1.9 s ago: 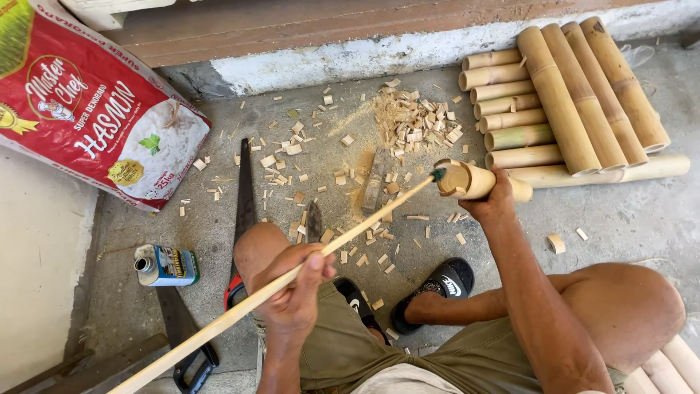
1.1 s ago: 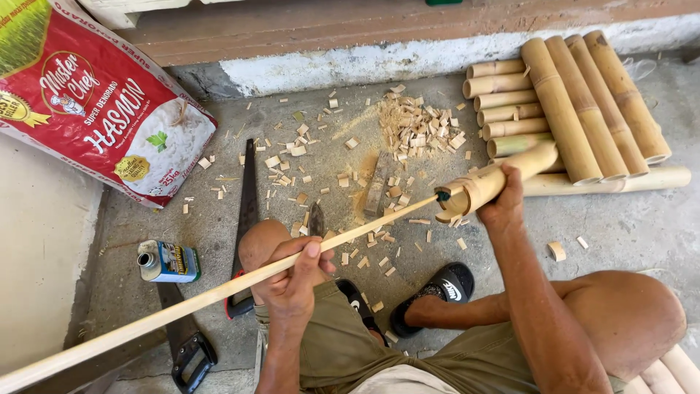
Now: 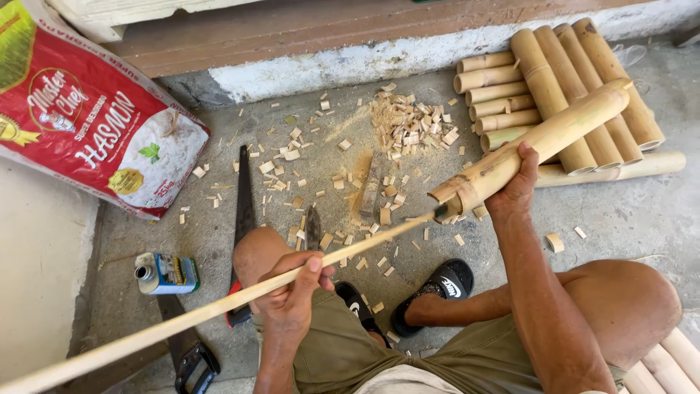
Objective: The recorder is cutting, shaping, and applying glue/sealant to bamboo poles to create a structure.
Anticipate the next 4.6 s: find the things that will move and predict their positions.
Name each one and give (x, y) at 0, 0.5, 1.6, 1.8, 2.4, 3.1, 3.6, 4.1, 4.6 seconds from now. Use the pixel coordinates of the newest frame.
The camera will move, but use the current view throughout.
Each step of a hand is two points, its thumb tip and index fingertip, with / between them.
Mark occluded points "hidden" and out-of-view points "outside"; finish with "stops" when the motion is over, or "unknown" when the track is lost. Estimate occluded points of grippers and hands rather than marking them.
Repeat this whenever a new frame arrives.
long thin stick with green swab tip: (224, 305) (231, 185) (255, 163) (252, 169) (236, 188) (208, 209) (165, 245) (155, 255) (150, 256)
scraped bamboo tube with notched ends: (533, 148) outside outside outside outside outside hidden hidden hidden
yellow bamboo tube with plain ends: (549, 93) (549, 93) (549, 93) (549, 93) (549, 93) (549, 93) (549, 93) (538, 106) (519, 117)
left hand: (308, 263)/(313, 256) (242, 182)/(243, 178) (240, 172)/(251, 177) (241, 177)/(251, 182) (253, 179)/(261, 178) (221, 194)/(226, 193) (142, 242)/(164, 251) (133, 242)/(157, 254) (132, 239)/(155, 253)
right hand: (526, 145)/(505, 145) outside outside outside (627, 391)/outside (557, 242)/(571, 244) (567, 205)/(601, 208) (560, 183)/(578, 188) (533, 201)/(529, 200)

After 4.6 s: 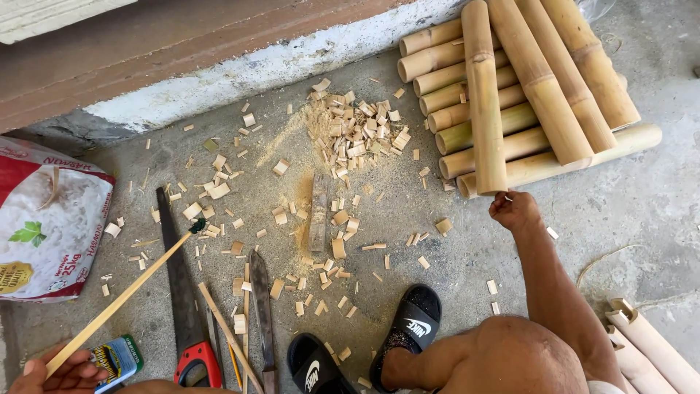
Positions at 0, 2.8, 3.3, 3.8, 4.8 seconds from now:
long thin stick with green swab tip: (87, 332) (33, 385) stops
yellow bamboo tube with plain ends: (483, 96) hidden (468, 181) (456, 260) (472, 276)
machete: (264, 320) (225, 332) (246, 327) (109, 301) (486, 263)
left hand: (34, 357)/(76, 353) (261, 368)/(250, 374) (278, 375)/(265, 367) (191, 337)/(175, 337) (448, 312)/(428, 321)

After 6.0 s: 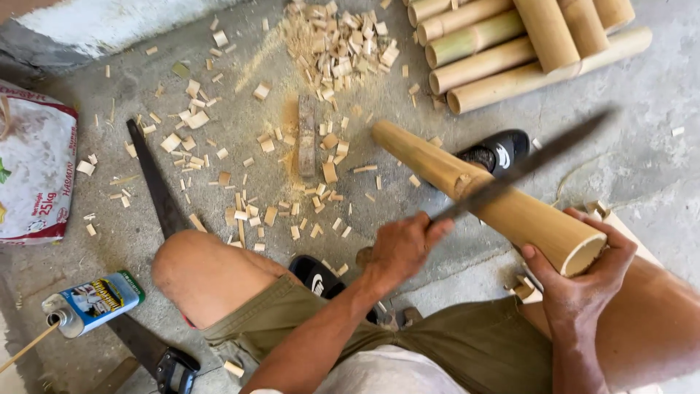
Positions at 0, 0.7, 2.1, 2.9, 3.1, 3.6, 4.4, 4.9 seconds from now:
yellow bamboo tube with plain ends: (481, 194) (480, 197) (482, 193) (478, 194) (479, 200) (481, 190) (483, 172) (485, 163)
machete: (503, 181) (456, 175) (538, 215) (518, 204) (420, 175) (396, 165) (305, 133) (267, 151)
left hand: (448, 229)/(424, 241) (425, 215)/(408, 233) (465, 258)/(440, 270) (454, 247)/(432, 259) (407, 213)/(396, 236) (386, 195)/(378, 220) (302, 192)/(301, 206) (298, 188)/(296, 200)
right hand: (528, 246)/(591, 232) (532, 248)/(595, 234) (547, 247)/(590, 230) (547, 244)/(587, 231) (549, 243)/(590, 229) (554, 234)/(600, 217) (574, 195)/(604, 170) (583, 153)/(580, 142)

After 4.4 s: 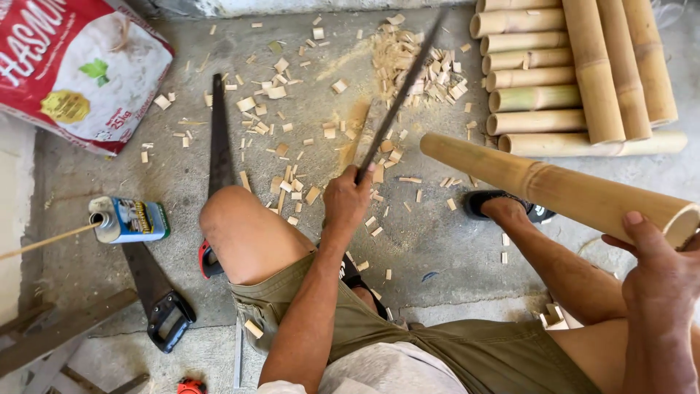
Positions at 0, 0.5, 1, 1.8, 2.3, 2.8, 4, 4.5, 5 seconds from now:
yellow bamboo tube with plain ends: (547, 186) (543, 184) (533, 178) (529, 194) (531, 202) (531, 195) (533, 193) (534, 193) (540, 187)
machete: (392, 115) (337, 130) (384, 147) (482, 172) (513, 184) (446, 167) (463, 169) (430, 162) (487, 168)
left hand: (373, 165)/(364, 180) (354, 170)/(347, 182) (381, 174)/(376, 186) (453, 189)/(434, 207) (468, 197)/(445, 214) (434, 177)/(418, 202) (447, 183)/(428, 209) (418, 176)/(404, 201) (456, 184)/(435, 199)
right hand: (634, 218)/(662, 205) (643, 190)/(638, 184) (638, 190)/(645, 180) (599, 231)/(621, 219) (605, 235)/(630, 226) (597, 233)/(623, 220) (606, 223)/(629, 212) (610, 215)/(631, 210) (618, 213)/(640, 208)

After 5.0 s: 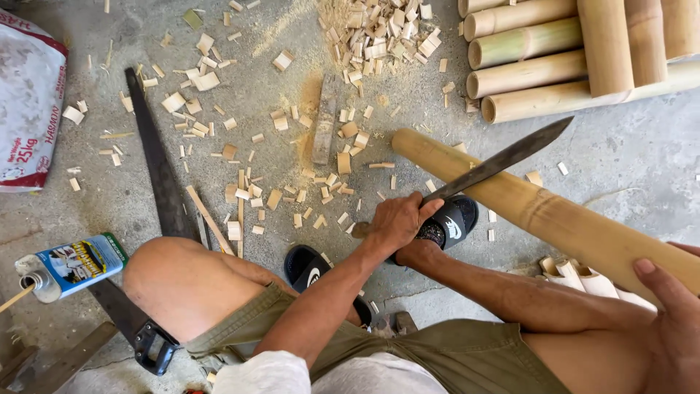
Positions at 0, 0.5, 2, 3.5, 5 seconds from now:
machete: (476, 176) (401, 152) (455, 180) (505, 194) (419, 158)
left hand: (440, 203)/(417, 212) (387, 180)/(378, 206) (435, 208)/(416, 225) (465, 223)/(441, 233) (409, 188)/(399, 208)
right hand: (641, 267)/(668, 250) (631, 264)/(655, 246) (648, 262)/(677, 244) (655, 263)/(665, 257) (665, 260)/(699, 255)

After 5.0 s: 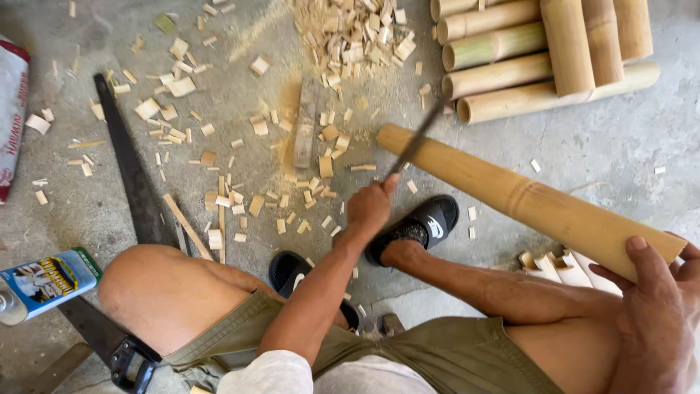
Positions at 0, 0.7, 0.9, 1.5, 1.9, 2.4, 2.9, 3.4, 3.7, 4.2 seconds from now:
yellow bamboo tube with plain ends: (527, 200) (535, 195) (527, 197) (528, 194) (522, 192) (496, 154) (514, 130) (518, 130) (523, 150) (514, 167)
machete: (407, 153) (442, 151) (491, 179) (407, 162) (412, 168) (316, 148) (358, 201) (343, 168) (410, 165) (364, 155)
left hand: (398, 183)/(388, 203) (422, 184)/(406, 204) (451, 209)/(426, 216) (398, 191)/(379, 204) (398, 191)/(383, 214) (323, 185)/(335, 205) (357, 214)/(372, 236) (342, 200)/(356, 226) (391, 203)/(387, 223) (357, 182)/(357, 208)
right hand: (644, 243)/(673, 237) (652, 249)/(652, 241) (644, 241)/(659, 235) (643, 238)/(647, 230) (622, 241)/(617, 228) (504, 220)/(498, 211) (387, 257)/(393, 256) (372, 249)/(378, 246) (361, 237)/(369, 234) (374, 239)/(379, 237)

